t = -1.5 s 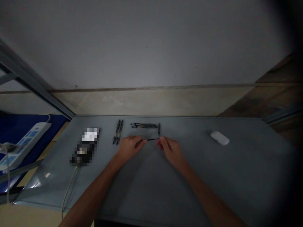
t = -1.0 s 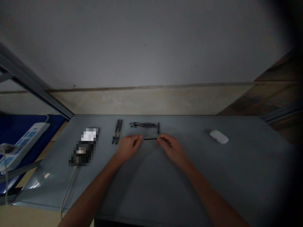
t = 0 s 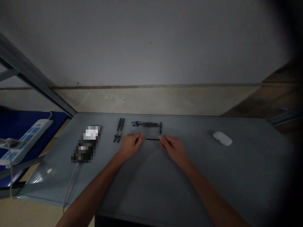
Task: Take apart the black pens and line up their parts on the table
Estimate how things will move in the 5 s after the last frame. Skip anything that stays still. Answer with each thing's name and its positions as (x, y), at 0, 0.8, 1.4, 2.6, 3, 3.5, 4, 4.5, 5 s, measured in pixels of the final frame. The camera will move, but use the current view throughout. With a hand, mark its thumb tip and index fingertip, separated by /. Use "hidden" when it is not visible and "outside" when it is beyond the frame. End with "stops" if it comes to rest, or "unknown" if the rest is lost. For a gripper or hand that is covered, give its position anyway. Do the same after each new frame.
black pen: (137, 140) (136, 139) (137, 140) (137, 140) (138, 141) (138, 141) (148, 145) (144, 143) (143, 141)
black pen grip section: (160, 127) (160, 127) (160, 127) (160, 127) (160, 127) (160, 127) (160, 127) (160, 127) (167, 128)
left hand: (142, 134)/(139, 144) (141, 133)/(139, 142) (142, 135)/(139, 144) (142, 134)/(140, 144) (143, 136)/(140, 145) (143, 136)/(140, 144) (150, 147)/(148, 143) (149, 141)/(142, 144) (148, 140)/(141, 142)
right hand: (160, 137)/(161, 146) (161, 137)/(159, 141) (162, 136)/(161, 144) (160, 138)/(159, 141) (162, 136)/(162, 145) (161, 137)/(161, 144) (154, 144)/(158, 152) (160, 137)/(158, 130) (165, 133)/(170, 128)

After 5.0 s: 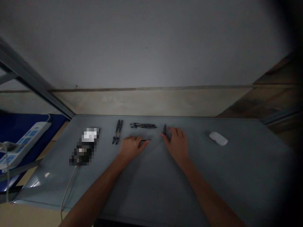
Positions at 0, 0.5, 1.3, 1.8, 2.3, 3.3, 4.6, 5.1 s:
black pen: (142, 143) (137, 140) (135, 140) (138, 141) (146, 145) (149, 147) (151, 148) (147, 140)
black pen grip section: (165, 129) (154, 136) (152, 138) (150, 139) (151, 145) hidden hidden hidden
left hand: (146, 141)/(140, 143) (141, 140)/(136, 141) (139, 138)/(133, 142) (141, 141)/(136, 141) (147, 148)/(145, 143) (150, 148)/(147, 149) (150, 151)/(148, 148) (145, 140)/(144, 148)
right hand: (163, 134)/(168, 129) (162, 136)/(160, 133) (159, 139)/(156, 136) (157, 141)/(154, 138) (151, 146)/(151, 147) (152, 148)/(153, 152) (151, 146)/(157, 155) (150, 149)/(149, 147)

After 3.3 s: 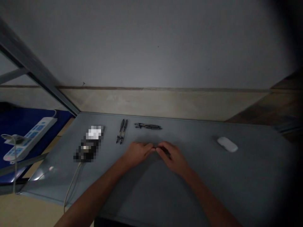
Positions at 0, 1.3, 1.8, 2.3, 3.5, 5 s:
black pen: (154, 148) (156, 150) (152, 141) (144, 140) (179, 148) (176, 146)
left hand: (154, 150)/(151, 150) (154, 152)/(152, 149) (150, 141)/(148, 149) (141, 132)/(146, 135) (145, 139)/(142, 147) (87, 163)/(77, 157)
right hand: (158, 150)/(158, 154) (157, 148)/(162, 157) (155, 151)/(154, 149) (150, 153)/(149, 157) (193, 133)/(190, 143) (193, 135)/(192, 143)

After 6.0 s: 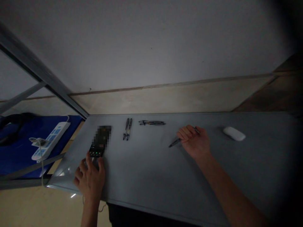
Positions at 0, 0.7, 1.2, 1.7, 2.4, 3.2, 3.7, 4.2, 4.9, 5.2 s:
black pen: (180, 139) (178, 137) (179, 137) (184, 142) (183, 144) (183, 142) (184, 142) (174, 147) (170, 145) (170, 144)
left hand: (99, 158)/(87, 153) (103, 159)/(93, 152) (137, 140)/(139, 135) (161, 138)/(160, 141) (123, 121)/(118, 116) (122, 121)/(119, 119) (145, 128)/(146, 130) (175, 164)/(168, 160) (170, 157)/(163, 158) (170, 155)/(162, 157)
right hand: (194, 125)/(195, 134) (194, 123)/(195, 132) (195, 122)/(194, 130) (194, 124)/(192, 133) (196, 127)/(196, 136) (197, 125)/(195, 136) (195, 126)/(196, 136) (184, 128)/(187, 138) stops

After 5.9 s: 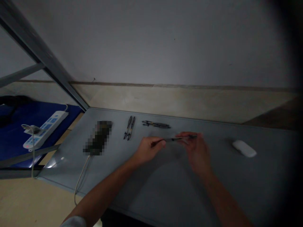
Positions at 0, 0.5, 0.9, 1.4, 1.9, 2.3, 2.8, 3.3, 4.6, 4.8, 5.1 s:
black pen: (174, 139) (155, 135) (142, 124) (138, 124) (137, 123) (138, 120) (140, 125) (140, 125) (139, 129) stops
black pen: (156, 125) (156, 125) (156, 125) (156, 125) (156, 125) (156, 125) (159, 129) (158, 132) (164, 141) stops
left hand: (167, 142)/(163, 148) (160, 132)/(160, 135) (142, 127)/(144, 126) (136, 129)/(137, 130) (132, 129)/(135, 129) (136, 127)/(139, 122) (150, 134)/(155, 127) (151, 135)/(155, 131) (161, 142)/(160, 142) stops
right hand: (200, 133)/(186, 136) (160, 151)/(162, 155) (159, 150)/(164, 155) (160, 150)/(164, 154) (159, 150)/(163, 154) (160, 150)/(163, 155) (159, 150)/(162, 156) (159, 150)/(163, 156) (169, 147)/(164, 142) (168, 144)/(167, 141) (170, 142)/(170, 143)

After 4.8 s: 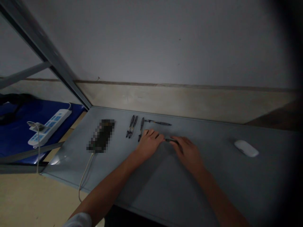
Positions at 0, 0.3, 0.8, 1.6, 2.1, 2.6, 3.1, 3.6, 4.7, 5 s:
black pen: (166, 140) (167, 140) (169, 143) (167, 142) (164, 141) (156, 138) (155, 138) (157, 143) (152, 137) (149, 135)
black pen grip section: (174, 141) (175, 140) (176, 144) (173, 142) (174, 141) (180, 135) (180, 128) (172, 131) stops
thin ink refill: hidden hidden hidden hidden hidden (164, 135) (164, 135) (169, 141) (169, 138) (167, 136)
left hand: (163, 140)/(161, 140) (163, 140)/(160, 140) (166, 146)/(164, 143) (165, 144)/(164, 142) (164, 141)/(161, 142) (159, 135)/(155, 141) (160, 135)/(154, 143) (163, 141)/(156, 148) (159, 132)/(150, 141) (155, 130)/(149, 138)
right hand: (171, 142)/(170, 140) (173, 141)/(172, 142) (172, 141)/(172, 146) (170, 143)/(168, 138) (172, 143)/(169, 139) (185, 135)/(181, 132) (182, 136)/(179, 128) (175, 139)/(175, 148) (181, 136)/(178, 146) (177, 139)/(173, 141)

